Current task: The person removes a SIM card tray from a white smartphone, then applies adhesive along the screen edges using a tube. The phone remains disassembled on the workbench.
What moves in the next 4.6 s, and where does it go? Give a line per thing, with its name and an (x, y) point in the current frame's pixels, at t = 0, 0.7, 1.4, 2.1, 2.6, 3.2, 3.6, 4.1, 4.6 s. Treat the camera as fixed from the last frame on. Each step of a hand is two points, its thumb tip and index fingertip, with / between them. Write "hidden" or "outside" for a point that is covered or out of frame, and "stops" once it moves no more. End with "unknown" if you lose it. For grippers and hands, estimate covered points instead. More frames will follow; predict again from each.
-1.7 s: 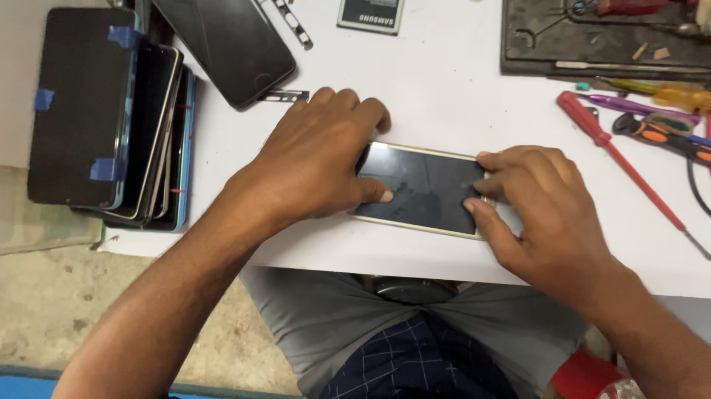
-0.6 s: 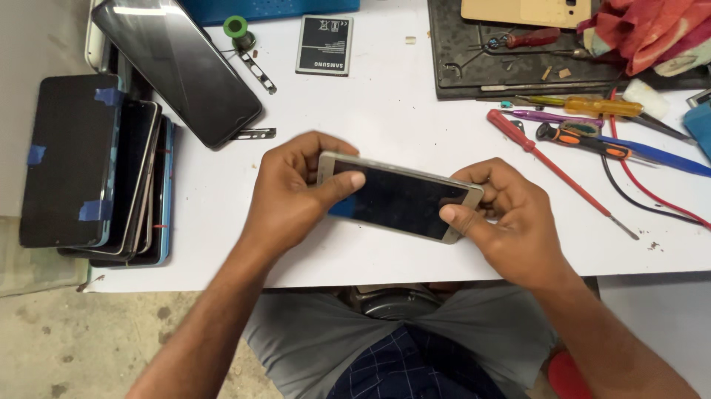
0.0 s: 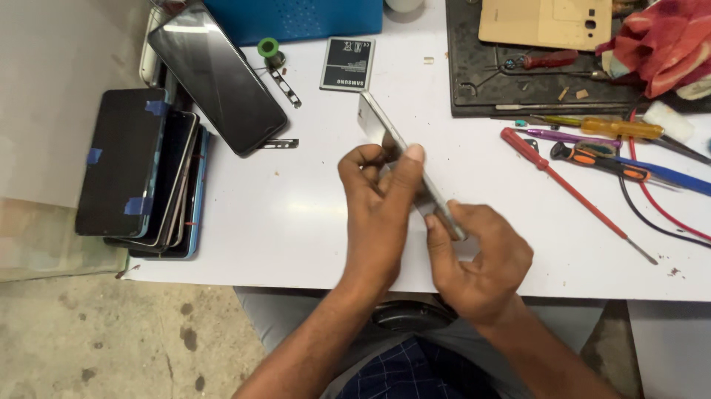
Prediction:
white Samsung smartphone: (409, 166) (354, 178) (306, 207) (349, 196) (350, 196) (351, 193) (356, 157) (359, 191) (367, 196)
red patterned cloth: (667, 47) (667, 47) (667, 47) (667, 47) outside outside hidden hidden hidden
blue T-7000 adhesive tube: hidden hidden hidden hidden (688, 7) (688, 7) outside (617, 81) (472, 156)
small white nozzle cap: hidden hidden hidden hidden (623, 48) (623, 48) (640, 31) (691, 87) (525, 196)
left hand: (410, 156)/(384, 147) (317, 155)/(366, 135) (265, 177)/(317, 148) (313, 154)/(359, 137) (317, 156)/(360, 142) (317, 156)/(362, 137) (359, 200)/(361, 135) (398, 222)/(380, 149) (398, 219)/(369, 143)
right hand: (435, 214)/(460, 203) (389, 268)/(367, 230) (424, 194)/(438, 185) (508, 179)/(529, 169) outside outside (665, 44)/(653, 3) (602, 107)/(636, 70) (490, 192)/(513, 157)

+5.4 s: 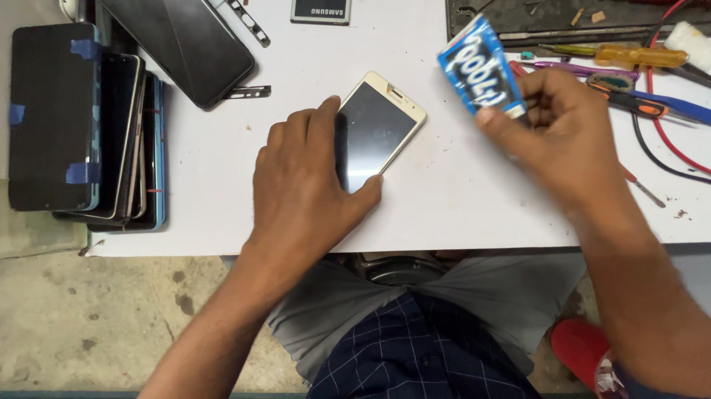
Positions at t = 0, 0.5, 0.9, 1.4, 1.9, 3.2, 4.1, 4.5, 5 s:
blue T-7000 adhesive tube: (487, 80) (526, 112) (514, 142) (512, 150) (529, 147) (549, 192) (587, 187) (566, 197) (548, 196)
small white nozzle cap: (491, 145) (466, 149) (452, 160) (438, 170) (406, 163) (316, 76) stops
left hand: (368, 183)/(329, 100) (452, 169)/(437, 139) (437, 171)/(439, 157) (438, 184)/(430, 162) (396, 144)/(384, 190) (450, 158)/(440, 195) (359, 89)/(347, 125) (478, 171)/(467, 183) (430, 145)/(408, 192)
right hand: (484, 115)/(502, 103) (532, 100)/(510, 107) (514, 131)/(490, 136) (507, 146)/(485, 145) (534, 137)/(511, 141) (525, 185)/(528, 181) (595, 188)/(576, 178) (557, 207)/(555, 202) (541, 209)/(530, 192)

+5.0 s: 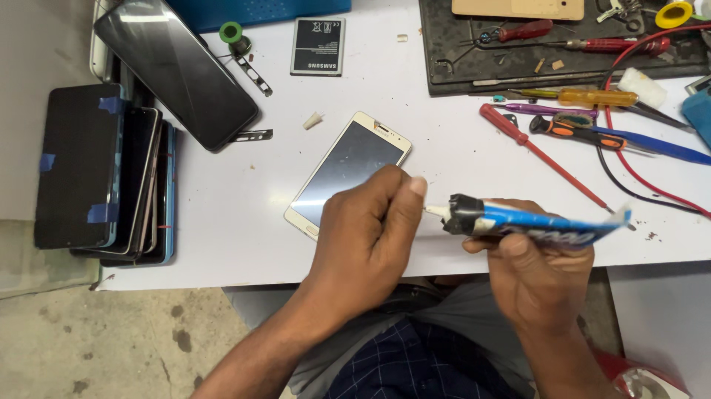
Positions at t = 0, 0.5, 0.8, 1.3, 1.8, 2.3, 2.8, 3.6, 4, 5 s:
blue T-7000 adhesive tube: (524, 223) (466, 222) (442, 254) (442, 244) (448, 251) (446, 239) (450, 230) (459, 236) (448, 227) (442, 232)
left hand: (414, 181)/(397, 222) (460, 193)/(459, 206) (451, 200)/(463, 229) (466, 184)/(449, 200) (463, 186)/(455, 199) (452, 177)/(450, 183) (447, 169)/(459, 165) (441, 179)/(467, 176) (446, 180)/(447, 181) (443, 169)/(434, 186)
right hand: (519, 235)/(509, 220) (509, 215)/(475, 217) (486, 205)/(477, 197) (476, 202)/(463, 211) (475, 194)/(466, 201) (469, 181)/(458, 193) (470, 172)/(468, 187) (485, 170)/(468, 190) (473, 181)/(463, 182) (463, 179)/(452, 189)

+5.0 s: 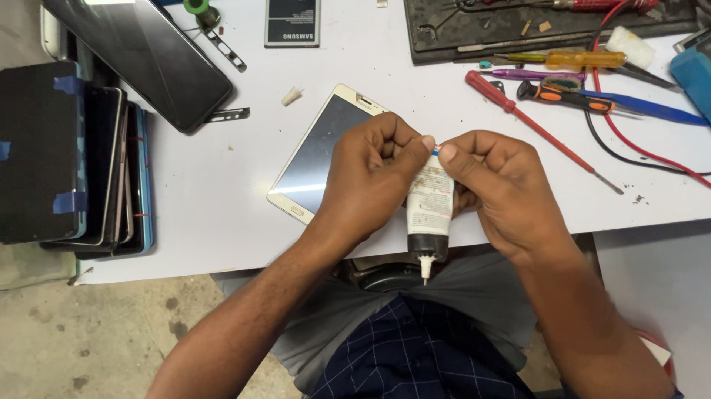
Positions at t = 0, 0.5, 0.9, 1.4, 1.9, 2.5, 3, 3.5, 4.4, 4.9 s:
blue T-7000 adhesive tube: (430, 206) (433, 193) (432, 197) (434, 191) (426, 191) (404, 177) (396, 175) (395, 170) (399, 191) (408, 185)
red rubber band: hidden hidden hidden hidden hidden hidden hidden hidden (475, 146) (459, 167)
left hand: (429, 141)/(420, 159) (420, 152)/(428, 144) (418, 158)/(427, 154) (424, 146)/(426, 145) (422, 150)/(419, 157) (406, 144)/(401, 167) (397, 142)/(399, 157) (398, 138)/(404, 148) (409, 158)/(413, 168) (414, 153)/(415, 167)
right hand: (450, 150)/(439, 161) (451, 145)/(444, 152) (467, 134)/(442, 159) (455, 148)/(439, 152) (442, 155)/(431, 157) (548, 50)/(541, 41) unknown

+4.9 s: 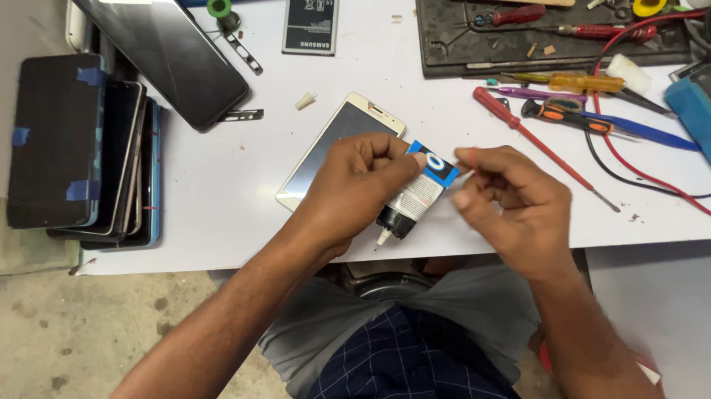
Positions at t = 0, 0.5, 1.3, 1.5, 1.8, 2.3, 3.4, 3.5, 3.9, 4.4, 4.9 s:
blue T-7000 adhesive tube: (416, 192) (430, 205) (412, 162) (348, 116) (426, 174) (431, 188) (416, 173) (401, 159) (397, 154) (390, 152) (427, 219)
red rubber band: (464, 177) (466, 187) (471, 194) (620, 234) (545, 172) (488, 161) (437, 194) (431, 186) (444, 191) (508, 204) (457, 219)
left hand: (423, 161)/(423, 175) (436, 193)/(431, 195) (403, 124)/(415, 130) (348, 87)/(368, 87) (421, 149)/(427, 155) (439, 168)/(437, 177) (414, 147)/(421, 145) (402, 137)/(408, 135) (389, 127)/(404, 122) (380, 133)/(400, 124) (444, 213)/(447, 202)
right hand: (470, 189)/(468, 154) (459, 194)/(443, 171) (573, 216)/(567, 266) (624, 197)/(631, 234) (532, 196)/(530, 154) (486, 183)/(473, 156) (446, 234)/(433, 238) (449, 233)/(440, 251) (518, 250)/(511, 286) (519, 219)/(511, 156) (447, 259)/(438, 198)

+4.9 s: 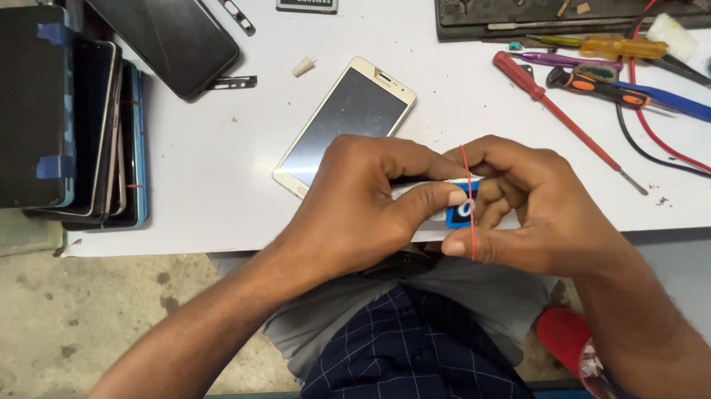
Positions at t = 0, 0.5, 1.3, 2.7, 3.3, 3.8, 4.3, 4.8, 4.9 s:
blue T-7000 adhesive tube: (439, 202) (429, 183) (437, 151) (469, 199) (418, 147) (472, 178) (469, 210) (443, 221) (442, 226)
red rubber band: (470, 202) (456, 192) (503, 193) (465, 213) (460, 168) (498, 202) (493, 211) (473, 209) (458, 217)
left hand: (458, 196)/(462, 184) (445, 170)/(452, 149) (425, 126)/(434, 103) (455, 188)/(489, 168) (406, 122)/(414, 96) (448, 167)/(457, 152) (441, 199)/(478, 195) (442, 205)/(476, 191) (438, 210)/(481, 193)
right hand: (459, 246)/(449, 178) (462, 233)/(448, 211) (571, 255)/(555, 183) (463, 223)/(451, 193) (486, 230)/(488, 231) (552, 213)/(530, 160) (518, 207)/(489, 230) (465, 210)/(441, 207) (458, 222)/(439, 212)

